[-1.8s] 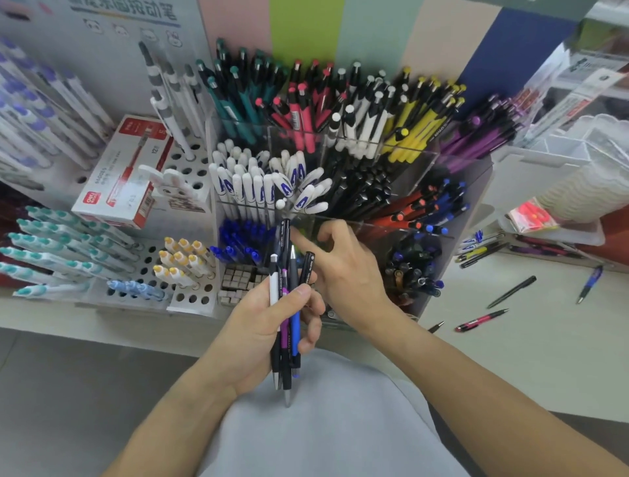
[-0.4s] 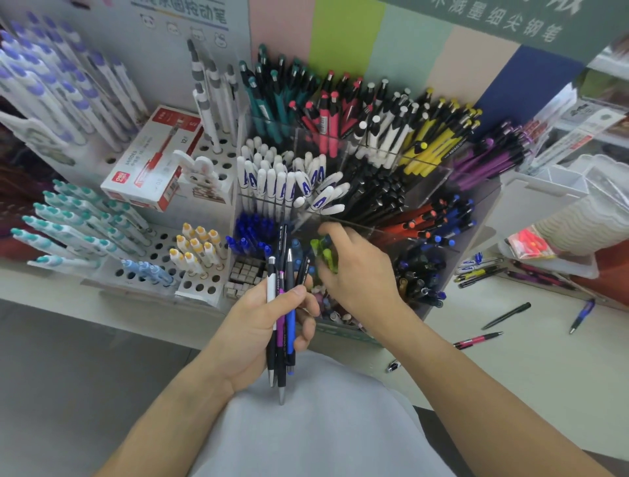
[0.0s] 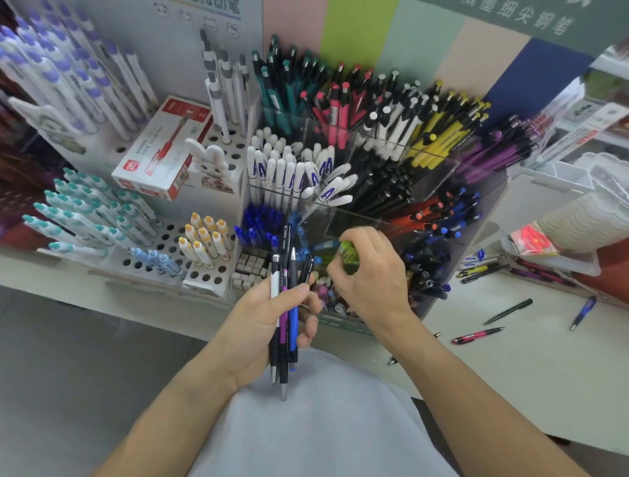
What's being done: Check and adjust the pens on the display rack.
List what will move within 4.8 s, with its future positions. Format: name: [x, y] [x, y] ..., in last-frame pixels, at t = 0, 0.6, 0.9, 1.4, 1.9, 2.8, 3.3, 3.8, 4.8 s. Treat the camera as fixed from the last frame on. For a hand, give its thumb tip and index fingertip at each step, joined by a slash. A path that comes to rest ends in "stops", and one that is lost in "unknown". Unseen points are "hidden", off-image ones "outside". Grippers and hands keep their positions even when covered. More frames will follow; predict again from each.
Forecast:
pair of black pens: [300, 278] [317, 276] [335, 284] [388, 310] [369, 272] [370, 191] hidden hidden hidden
purple and black pen: [283, 325] [298, 321] [312, 321] [330, 326] [344, 317] [317, 285] [321, 279] [324, 272] [404, 267]
white and black click pen: [274, 315] [288, 310] [301, 310] [316, 318] [323, 325] [306, 292] [310, 288] [313, 279] [388, 266]
blue and black click pen: [293, 313] [309, 312] [323, 315] [339, 327] [343, 336] [327, 285] [333, 280] [334, 270] [370, 265]
left hand: [309, 287]/[314, 297] [325, 283]/[334, 299] [336, 279]/[353, 289] [357, 306]/[371, 294] [360, 315]/[363, 324] [337, 267]/[347, 259] [336, 259]/[356, 248] [340, 258]/[357, 254] [398, 278]/[399, 274]
right hand: [343, 255]/[345, 245] [362, 260]/[373, 230] [370, 242]/[373, 239] [376, 260]/[377, 239] [377, 243]/[376, 228] [380, 178]/[376, 162] [372, 178]/[387, 153] [363, 202]/[363, 187] [422, 225]/[411, 224]

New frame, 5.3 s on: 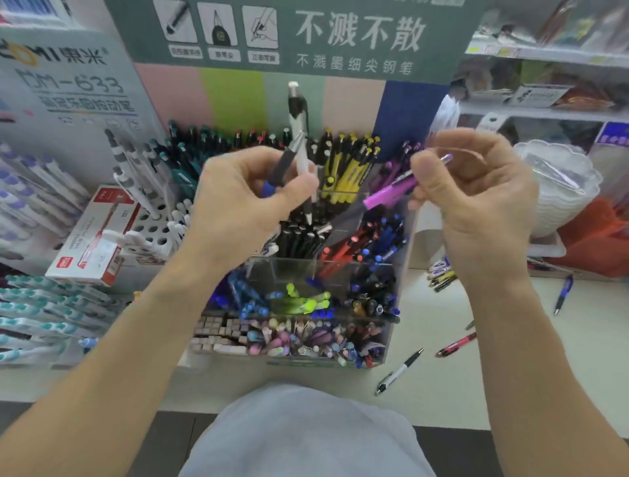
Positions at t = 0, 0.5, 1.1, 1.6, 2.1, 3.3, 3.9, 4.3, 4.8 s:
purple and black pen: [388, 195] [397, 177] hidden hidden hidden hidden hidden hidden hidden
white and black click pen: [300, 148] [305, 143] [317, 150] [312, 159] [307, 168] [307, 168] hidden hidden hidden
blue and black click pen: [280, 169] [299, 146] [306, 156] [219, 201] [213, 222] hidden [467, 204] [418, 231] [391, 244]
left hand: [313, 178]/[311, 175] [300, 150]/[303, 144] [319, 163]/[310, 154] [211, 227]/[209, 196] [227, 227]/[209, 210] [287, 94]/[303, 123] [405, 255]/[408, 208] [400, 234]/[382, 216] [385, 217]/[384, 214]
right hand: [416, 159]/[438, 144] [403, 153]/[420, 149] [338, 136]/[318, 106] [322, 143]/[324, 111] [308, 188]/[312, 127] [408, 172]/[411, 160] [450, 222]/[450, 212] [416, 240]/[456, 195] [405, 238]/[415, 207]

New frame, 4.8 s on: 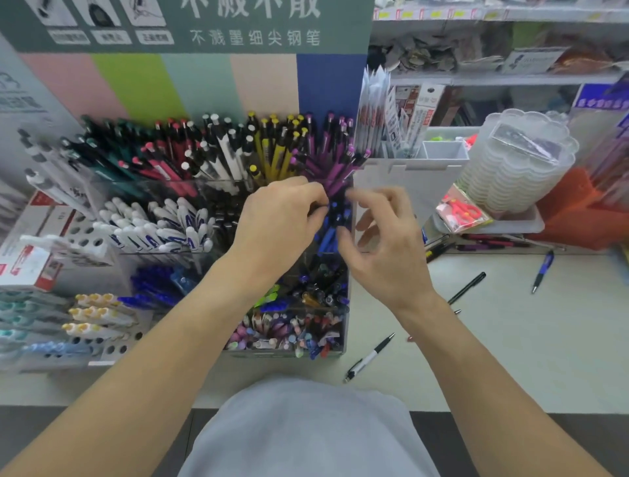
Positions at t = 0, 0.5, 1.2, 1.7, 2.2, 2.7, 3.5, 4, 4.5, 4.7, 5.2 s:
white pen with black grip: [369, 358] [369, 358] [388, 324] [412, 266] [404, 283] [399, 306] [401, 302] [408, 312] [415, 323] [418, 327] [423, 324]
pink and black pen: hidden hidden [460, 329] [494, 291] [494, 291] [494, 291] [493, 301] [493, 307] [484, 315] [480, 318] [492, 310]
slim black capped pen: [466, 288] [466, 288] [466, 288] [466, 288] [466, 288] [466, 288] [466, 288] [471, 303] [465, 307] [470, 306] [468, 286]
bunch of assorted pens: [436, 248] [436, 248] [436, 248] [432, 253] [415, 272] [416, 295] [415, 293] [420, 290] [426, 298] [430, 300] [439, 304]
left hand: [324, 203]/[324, 201] [333, 209]/[322, 199] [383, 326]/[383, 328] [423, 274]/[408, 252] [407, 287]/[402, 272] [400, 309]/[389, 291] [403, 306]/[387, 282] [401, 309]/[395, 299] [411, 321]/[403, 313] [431, 323]/[426, 323] [454, 323]/[444, 324]
right hand: [345, 225]/[352, 191] [367, 242]/[369, 222] [441, 323]/[460, 298] [458, 264]/[459, 251] [422, 251]/[416, 237] [445, 278]/[423, 250] [437, 284]/[427, 280] [463, 305]/[468, 310] [447, 312]/[441, 310] [450, 301]/[437, 301] [441, 282]/[431, 292]

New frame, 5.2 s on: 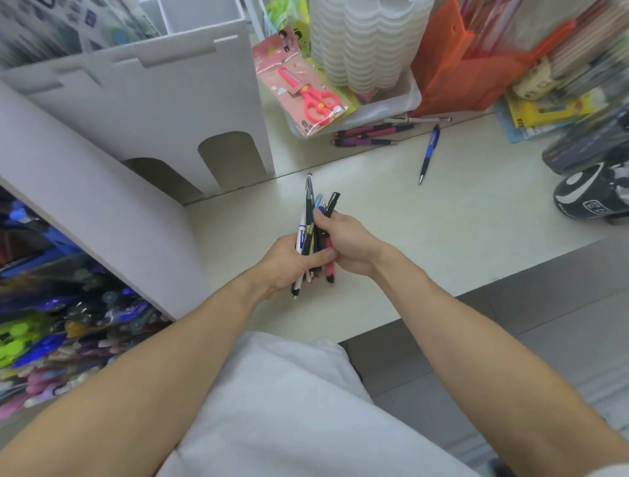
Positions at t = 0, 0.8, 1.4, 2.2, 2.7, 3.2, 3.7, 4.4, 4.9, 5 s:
pink and black pen: [330, 261] [297, 223] [282, 240] hidden hidden hidden hidden [312, 372] [297, 388] [296, 393]
blue pen with black grip: [429, 154] [391, 149] [369, 183] [335, 236] [303, 267] [295, 276] hidden hidden hidden hidden
bunch of assorted pens: [310, 241] [287, 223] [275, 238] [309, 240] [283, 272] [274, 281] [267, 289] [284, 316] [280, 324] [280, 335]
bunch of pink, purple and white pens: [375, 133] [357, 144] [331, 192] [319, 251] [291, 292] [282, 307] [280, 312] [293, 339] hidden hidden
white pens with blue clips: hidden hidden hidden [348, 195] [326, 215] [345, 226] [289, 288] [303, 318] [291, 328] [291, 339]
left hand: [333, 255]/[324, 257] [303, 229]/[300, 231] [290, 247]/[286, 247] [310, 256]/[303, 250] [307, 279]/[298, 288] [296, 293]/[289, 302] [287, 289]/[290, 293] [307, 330]/[311, 324] [303, 350]/[307, 335] [304, 348]/[306, 336]
right hand: [311, 210]/[302, 226] [362, 154]/[402, 119] [342, 197]/[347, 172] [313, 261]/[322, 246] [289, 291]/[290, 309] [344, 228]/[361, 237] [284, 291]/[290, 296] [268, 294]/[277, 246] [262, 301]/[265, 255] [262, 289]/[265, 281]

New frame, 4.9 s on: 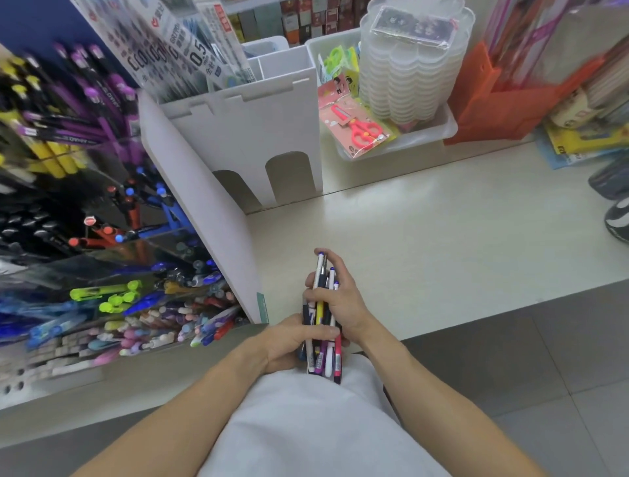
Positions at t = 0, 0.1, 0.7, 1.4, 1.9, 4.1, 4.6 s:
pink and black pen: [338, 349] [338, 351] [337, 328] [232, 396] [143, 449] [135, 412] hidden
bunch of assorted pens: [321, 315] [321, 324] [321, 303] [198, 380] [106, 424] [119, 398] [57, 415]
white pens with blue clips: [331, 320] [331, 329] [331, 308] [207, 365] [96, 444] [69, 425] [28, 421]
left hand: [341, 339]/[344, 332] [342, 338]/[344, 332] [349, 317]/[347, 305] [226, 385]/[249, 351] [126, 404]/[173, 376] [119, 352]/[150, 332] [93, 376]/[100, 378]
right hand: [307, 296]/[312, 255] [307, 283]/[311, 277] [331, 280]/[338, 246] [222, 316]/[199, 305] [122, 360]/[106, 347] [75, 342]/[63, 357] [55, 323]/[38, 339]

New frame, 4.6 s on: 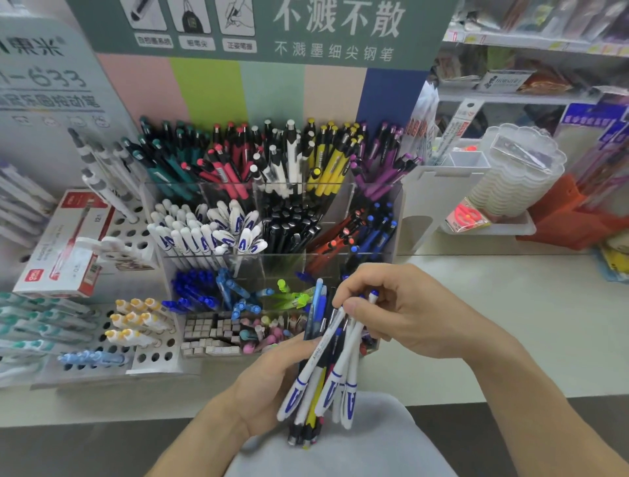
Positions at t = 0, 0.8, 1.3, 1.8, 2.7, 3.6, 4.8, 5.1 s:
pink and black pen: hidden hidden hidden [273, 401] [273, 371] [213, 368] [205, 322] [229, 288]
bunch of assorted pens: [311, 374] [302, 364] [285, 374] [260, 376] [263, 344] [172, 357] [166, 307] [190, 271]
white pens with blue clips: [336, 366] [324, 391] [338, 383] [328, 425] [331, 422] [276, 323] [230, 246] [246, 215]
left hand: [342, 349]/[353, 350] [351, 387]/[357, 351] [326, 366]/[324, 351] [314, 366]/[300, 346] [315, 348]/[302, 327] [204, 324]/[204, 330] [206, 284]/[201, 281] [223, 252]/[217, 249]
right hand: [345, 298]/[339, 306] [332, 324]/[334, 327] [334, 314]/[333, 325] [301, 363]/[301, 388] [286, 360]/[304, 399] [294, 296]/[290, 305] [245, 232]/[244, 226] [234, 198]/[241, 177]

